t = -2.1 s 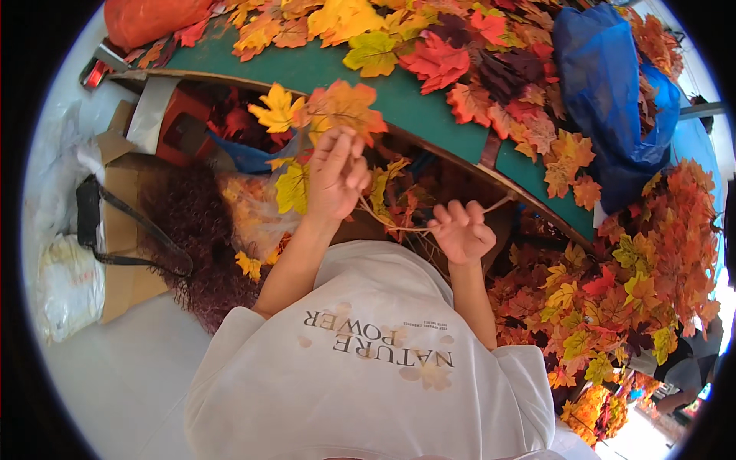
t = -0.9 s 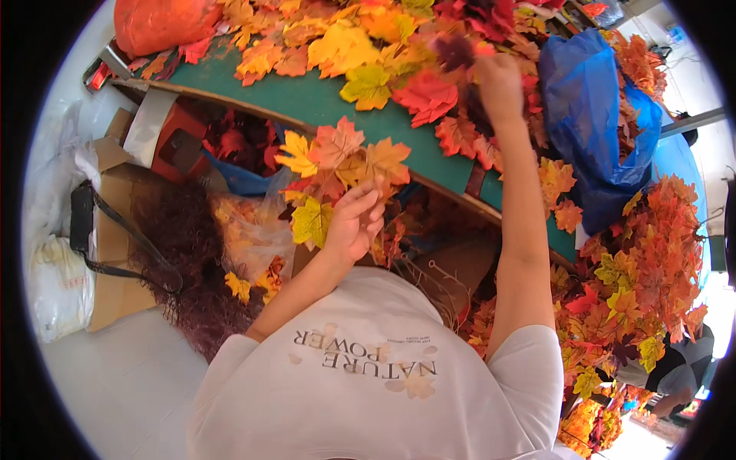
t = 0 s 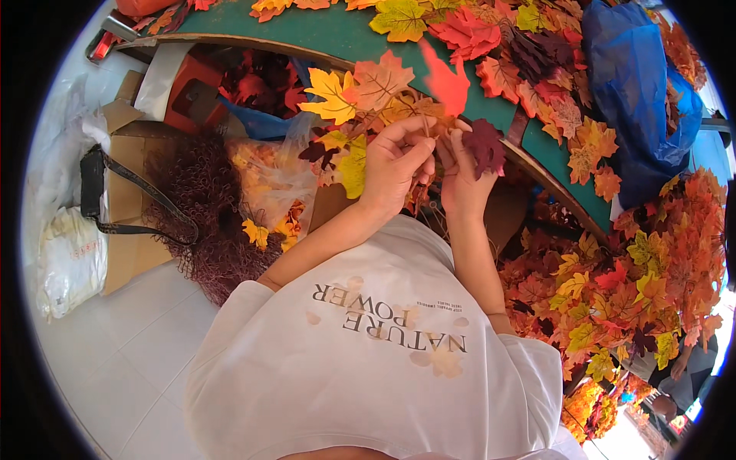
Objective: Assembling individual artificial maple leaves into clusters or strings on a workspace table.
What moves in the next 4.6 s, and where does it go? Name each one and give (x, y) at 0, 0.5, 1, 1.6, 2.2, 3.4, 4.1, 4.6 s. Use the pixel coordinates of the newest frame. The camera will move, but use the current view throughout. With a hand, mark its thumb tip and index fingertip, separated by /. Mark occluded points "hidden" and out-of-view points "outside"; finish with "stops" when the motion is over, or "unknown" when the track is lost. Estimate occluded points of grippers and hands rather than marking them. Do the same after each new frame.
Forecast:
red and burgundy leaf sprig: (458, 106) (448, 105) (447, 115) (442, 118) (440, 126) (449, 129) (437, 132) (436, 143)
left hand: (430, 139)/(431, 121) (432, 143)/(433, 122) (429, 139)/(436, 126) (422, 147)/(432, 131) (419, 149)/(423, 138) (418, 150)/(424, 138) (421, 149)/(426, 139) (420, 156)/(428, 143)
right hand: (461, 133)/(463, 123) (451, 134)/(443, 126) (441, 135)/(444, 128) (435, 147)/(438, 136) (435, 147)/(437, 142) (437, 149)/(431, 153) (434, 151)/(432, 151) (430, 151)/(428, 153)

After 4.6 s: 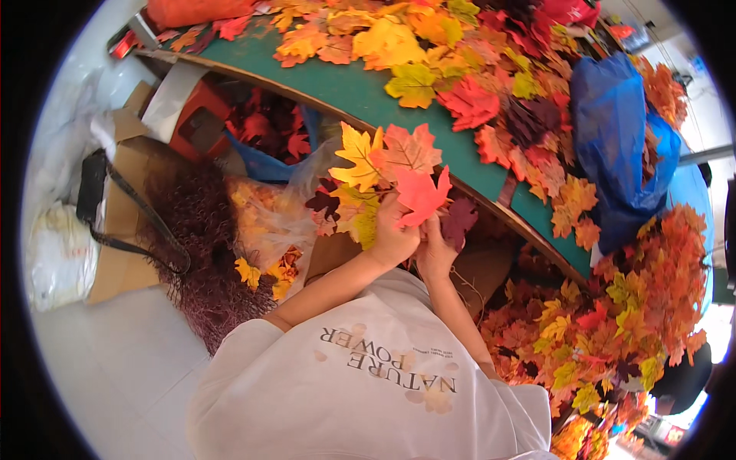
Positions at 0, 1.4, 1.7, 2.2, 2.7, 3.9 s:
red and burgundy leaf sprig: (435, 205) (448, 203) (453, 196) (454, 175) (471, 183) (453, 205)
left hand: (419, 215)/(428, 204) (437, 205)/(439, 192) (434, 204)/(436, 189) (439, 209)/(441, 194) (439, 215)/(445, 201) (428, 219)/(438, 211)
right hand: (429, 212)/(427, 213) (447, 204)/(451, 202) (445, 204)/(444, 201) (477, 209)/(481, 203) (457, 217)/(459, 212) (439, 226)/(439, 225)

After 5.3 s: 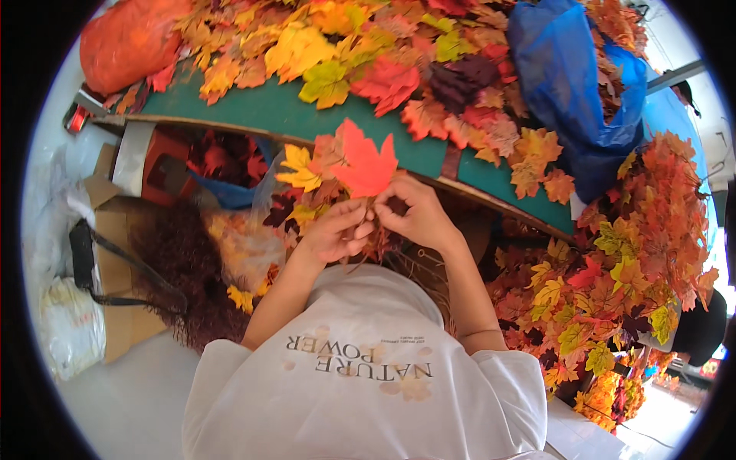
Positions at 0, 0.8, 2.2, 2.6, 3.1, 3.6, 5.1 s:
maple leaf garland on brown stem: (320, 190) (315, 181) (310, 191) (296, 197) (322, 196) (337, 200) (325, 196)
red and burgundy leaf sprig: (368, 167) (350, 177) (349, 167) (303, 195) (382, 161) (395, 143) (373, 148)
yellow-green leaf sprig: (449, 40) (449, 40) (454, 21) (493, 88) (387, 230) (421, 211) (375, 230)
left hand: (362, 208)/(369, 217) (338, 198)/(342, 209) (348, 204)/(356, 195) (316, 202)/(331, 187) (380, 207)/(384, 191) (397, 231)/(409, 197) (388, 233)/(380, 199)
right hand: (382, 207)/(385, 202) (421, 103)/(422, 64) (482, 18)/(486, 19) (513, 94)/(507, 91) (440, 212)/(427, 212) (450, 194)/(443, 189) (391, 214)/(388, 210)

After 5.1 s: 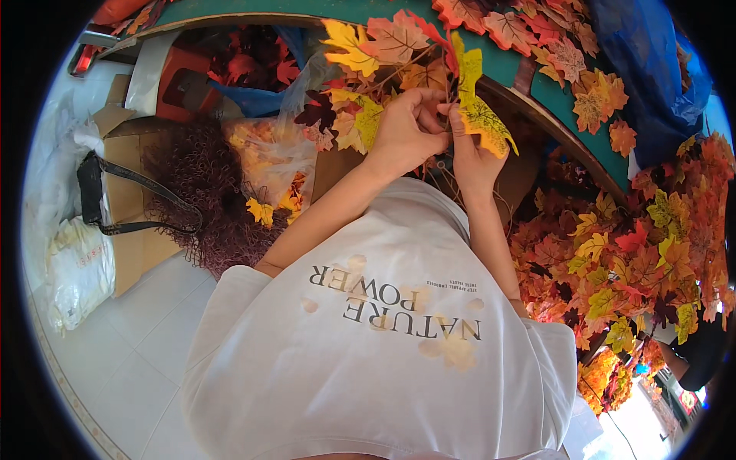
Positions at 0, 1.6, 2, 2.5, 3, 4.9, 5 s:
maple leaf garland on brown stem: (374, 86) (373, 101) (373, 101) (376, 100) (365, 103) (302, 74) (299, 77)
red and burgundy leaf sprig: (437, 40) (430, 62) (428, 62) (431, 64) (422, 68) (322, 14) (321, 16)
yellow-green leaf sprig: (475, 98) (472, 90) (471, 91) (472, 94) (459, 93) (278, 35) (277, 37)
left hand: (446, 137)/(439, 98) (448, 132)/(443, 97) (448, 131)/(442, 98) (444, 127)/(444, 109) (433, 114)/(423, 100) (336, 56)/(335, 51) (331, 55)/(330, 51)
right hand: (455, 113)/(451, 109) (465, 110)/(451, 109) (460, 111)/(448, 111) (452, 119)/(451, 114) (453, 111)/(452, 106) (417, 109)/(410, 75) (420, 105)/(412, 73)

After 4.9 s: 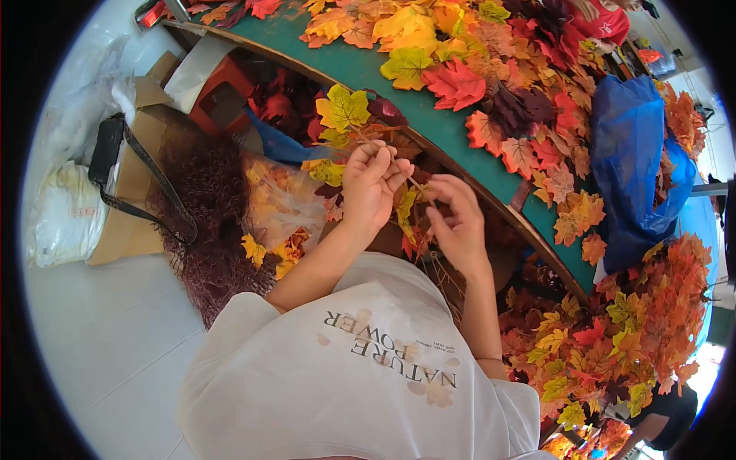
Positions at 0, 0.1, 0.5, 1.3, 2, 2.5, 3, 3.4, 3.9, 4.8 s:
maple leaf garland on brown stem: (351, 155) (347, 156) (340, 151) (338, 154) (337, 153) (344, 149) (348, 151) (351, 152) (356, 156) (383, 154)
red and burgundy leaf sprig: (382, 109) (380, 110) (371, 116) (371, 115) (375, 103) (386, 101) (387, 101) (377, 103) (382, 105) (411, 97)
yellow-green leaf sprig: (343, 113) (340, 114) (335, 113) (329, 111) (327, 107) (342, 97) (361, 99) (344, 104) (353, 115) (376, 107)
left hand: (382, 150)/(382, 145) (377, 147)/(377, 143) (364, 136)/(364, 133) (366, 136)/(364, 133) (375, 144)/(375, 135) (394, 155)/(396, 134) (410, 168)/(415, 149) (397, 154)/(400, 134) (418, 170)/(418, 150) (417, 177)/(421, 162)
right hand: (431, 211)/(433, 184) (434, 208)/(436, 183) (474, 161)/(474, 139) (513, 431)/(502, 426) outside outside (483, 349)/(480, 329) (465, 209)/(468, 181) (437, 215)/(433, 205) (593, 194)/(594, 185)

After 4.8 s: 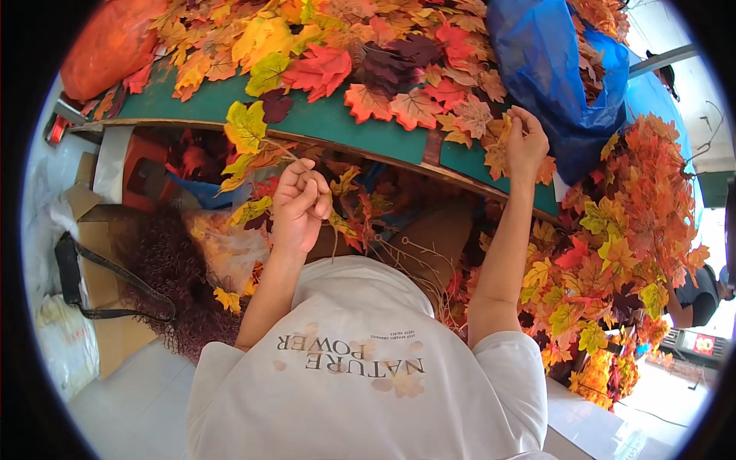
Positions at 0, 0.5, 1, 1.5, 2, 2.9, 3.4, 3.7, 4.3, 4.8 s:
maple leaf garland on brown stem: (270, 172) (271, 173) (266, 171) (244, 186) (244, 187) (266, 184) (267, 188) (268, 188) (265, 190) (272, 178)
red and burgundy leaf sprig: (275, 106) (276, 105) (277, 110) (251, 122) (263, 119) (286, 115) (288, 115) (289, 114) (282, 118) (270, 120)
yellow-green leaf sprig: (245, 132) (245, 133) (246, 135) (223, 150) (223, 152) (259, 135) (263, 137) (263, 137) (250, 145) (239, 151)
orange and pale pink leaf sprig: (474, 117) (474, 117) (475, 113) (483, 124) (504, 84) (340, 157) (340, 159) (339, 160) (351, 164) (313, 137)
left hand: (312, 179)/(311, 163) (311, 179)/(311, 164) (314, 176)/(314, 159) (273, 161)/(269, 150) (267, 159)/(265, 150) (337, 186)/(325, 158) (343, 188)/(332, 168) (343, 190)/(332, 161) (336, 183)/(326, 165) (337, 187)/(338, 183)
right hand: (518, 115)/(516, 106) (481, 131)/(488, 111) (483, 117)/(490, 108) (491, 116)/(495, 113) (522, 88)/(516, 81) (352, 167)/(351, 160) (354, 167)/(352, 164) (352, 169)/(350, 166) (349, 185)/(349, 168) (347, 205)/(339, 203)

